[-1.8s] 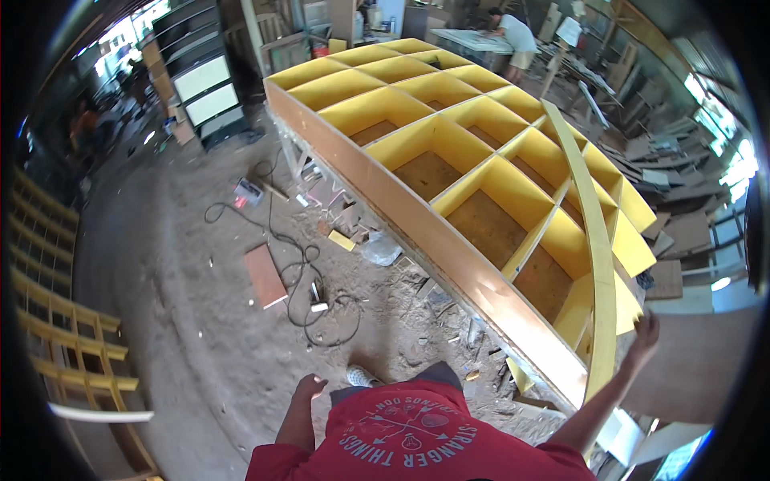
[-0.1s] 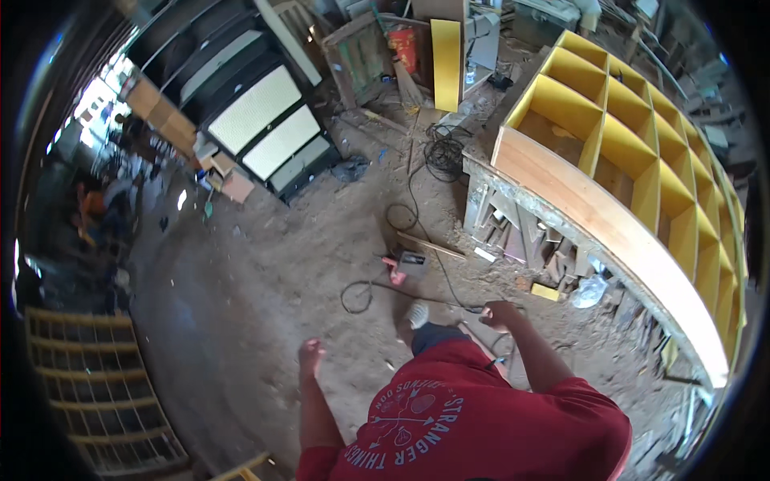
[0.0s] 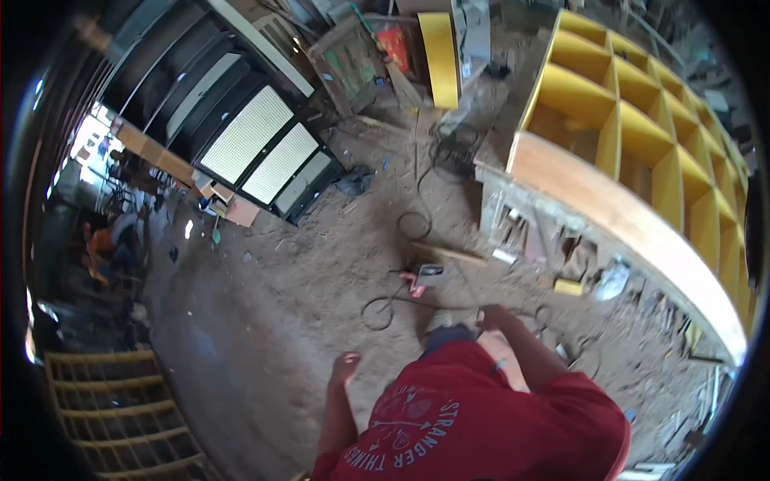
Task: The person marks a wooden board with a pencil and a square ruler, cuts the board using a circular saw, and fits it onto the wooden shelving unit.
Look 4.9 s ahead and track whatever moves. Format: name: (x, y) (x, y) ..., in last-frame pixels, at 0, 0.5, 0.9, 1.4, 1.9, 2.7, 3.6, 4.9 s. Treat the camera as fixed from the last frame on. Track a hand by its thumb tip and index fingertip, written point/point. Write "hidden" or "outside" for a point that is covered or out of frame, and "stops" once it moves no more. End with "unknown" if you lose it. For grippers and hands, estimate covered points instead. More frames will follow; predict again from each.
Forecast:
red and grey circular saw: (422, 278) (422, 278) (422, 278) (423, 288) (448, 286) (515, 444) (643, 457) hidden
left hand: (361, 356)/(358, 352) (358, 289)/(355, 279) (349, 254)/(350, 249) (347, 251)/(350, 245) (364, 244)/(362, 243) (493, 282)/(490, 276) (666, 370)/(665, 365) unknown
right hand: (476, 320)/(479, 313) (396, 271)/(399, 274) (387, 277)/(387, 280) (403, 276)/(412, 280) (420, 282)/(430, 277) (509, 444)/(515, 441) (642, 463)/(644, 460) unknown

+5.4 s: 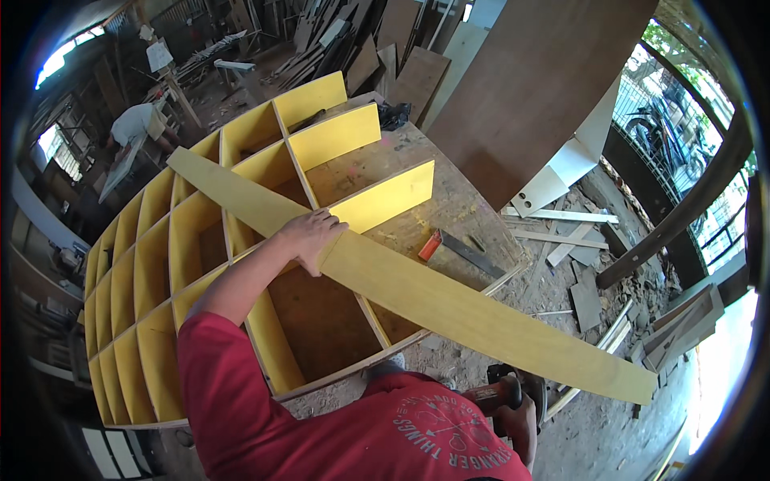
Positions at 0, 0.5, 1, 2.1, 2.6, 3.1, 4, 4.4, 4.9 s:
red and grey circular saw: (508, 391) (515, 386) (565, 367) (573, 347) (565, 348) (566, 352) (545, 359) (555, 365) (568, 339)
long yellow wooden board: (355, 259) (447, 279) (506, 264) (488, 269) (483, 264) (490, 268) (413, 296) (426, 302) (437, 283)
left hand: (316, 275)/(344, 225) (447, 310)/(458, 248) (537, 289)/(521, 239) (522, 289)/(502, 238) (501, 292)/(491, 239) (482, 290)/(458, 245) (483, 285)/(445, 255) (497, 302)/(472, 259) (477, 276)/(438, 250)
right hand: (501, 408)/(507, 393) (503, 402)/(511, 389) (555, 383)/(558, 371) (570, 359)/(570, 345) (556, 362)/(558, 348) (556, 370)/(556, 357) (555, 373)/(553, 362) (563, 387)/(565, 375) (576, 359)/(577, 345)

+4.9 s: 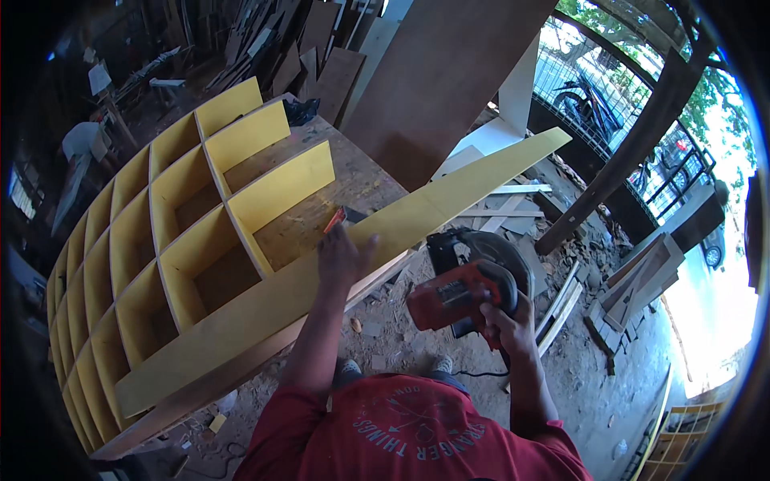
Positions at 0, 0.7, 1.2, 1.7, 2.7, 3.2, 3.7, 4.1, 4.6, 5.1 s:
red and grey circular saw: (473, 285) (491, 232) (485, 233) (475, 233) (469, 231) (466, 229) (460, 224) (456, 220) (452, 213) (442, 209)
long yellow wooden board: (343, 256) (364, 224) hidden hidden hidden hidden hidden hidden hidden hidden
left hand: (374, 241)/(335, 222) (345, 255)/(318, 228) unknown
right hand: (486, 305)/(487, 292) (489, 221)/(464, 243) (468, 220)/(454, 242) (467, 216)/(446, 236) (457, 216)/(443, 232) (455, 210)/(439, 231) (449, 203)/(432, 224) (441, 201)/(429, 219) (437, 192)/(426, 211) (423, 186)/(414, 207)

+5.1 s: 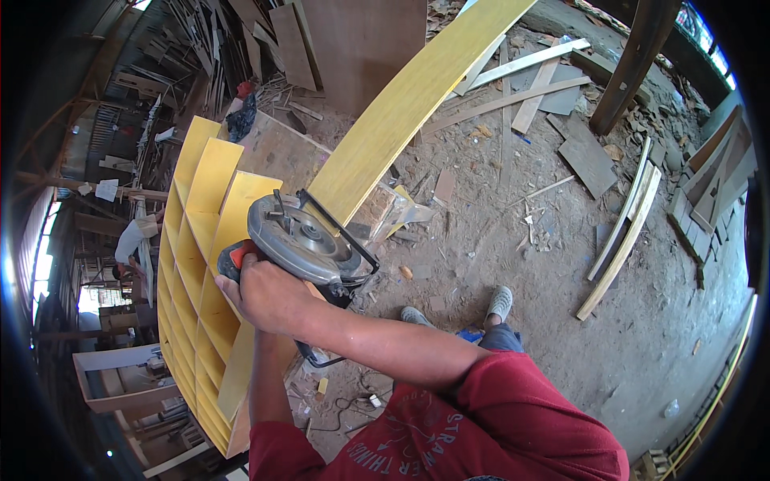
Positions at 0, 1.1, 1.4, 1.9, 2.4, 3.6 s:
red and grey circular saw: (300, 244) (292, 232) (290, 231) (275, 212) (279, 210) (435, 317)
long yellow wooden board: hidden hidden hidden (242, 340) (249, 335) (270, 301)
right hand: (224, 278)/(255, 273) (217, 260)/(248, 259) (216, 259)/(246, 257) (206, 240)/(236, 251) (230, 249)/(240, 239) (449, 338)/(462, 313)

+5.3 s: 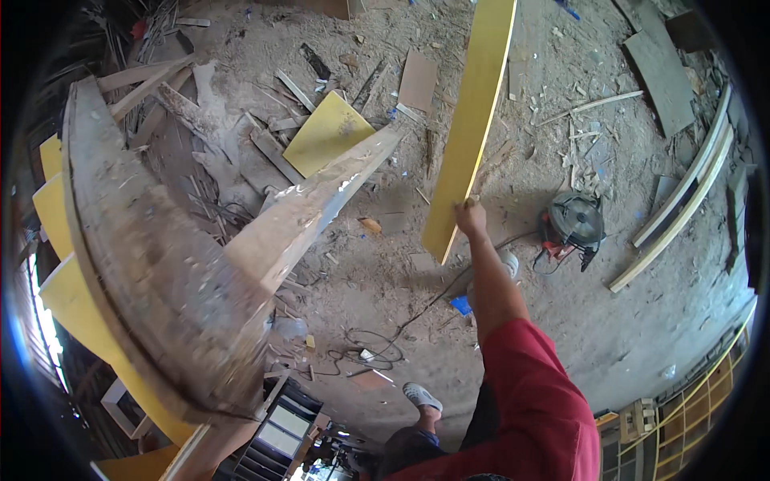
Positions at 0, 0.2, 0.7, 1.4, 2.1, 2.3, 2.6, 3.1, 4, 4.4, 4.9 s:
long yellow wooden board: hidden (140, 466) (184, 447) (174, 407) outside outside (174, 467) (184, 466) (102, 359) (89, 363) (69, 356)
yellow board offcut: (474, 120) (501, 124) hidden hidden hidden hidden hidden hidden hidden hidden hidden
left hand: (145, 449)/(133, 418) (157, 461)/(141, 427) (181, 452)/(160, 420) (138, 397)/(131, 385) (133, 417)/(171, 426) (145, 441)/(170, 451) (186, 435)/(208, 460) (206, 461)/(217, 447) (49, 329)/(55, 308) (91, 365)/(105, 347) (88, 371)/(96, 361)
right hand: (457, 202)/(468, 201) (485, 235)/(492, 236) unknown

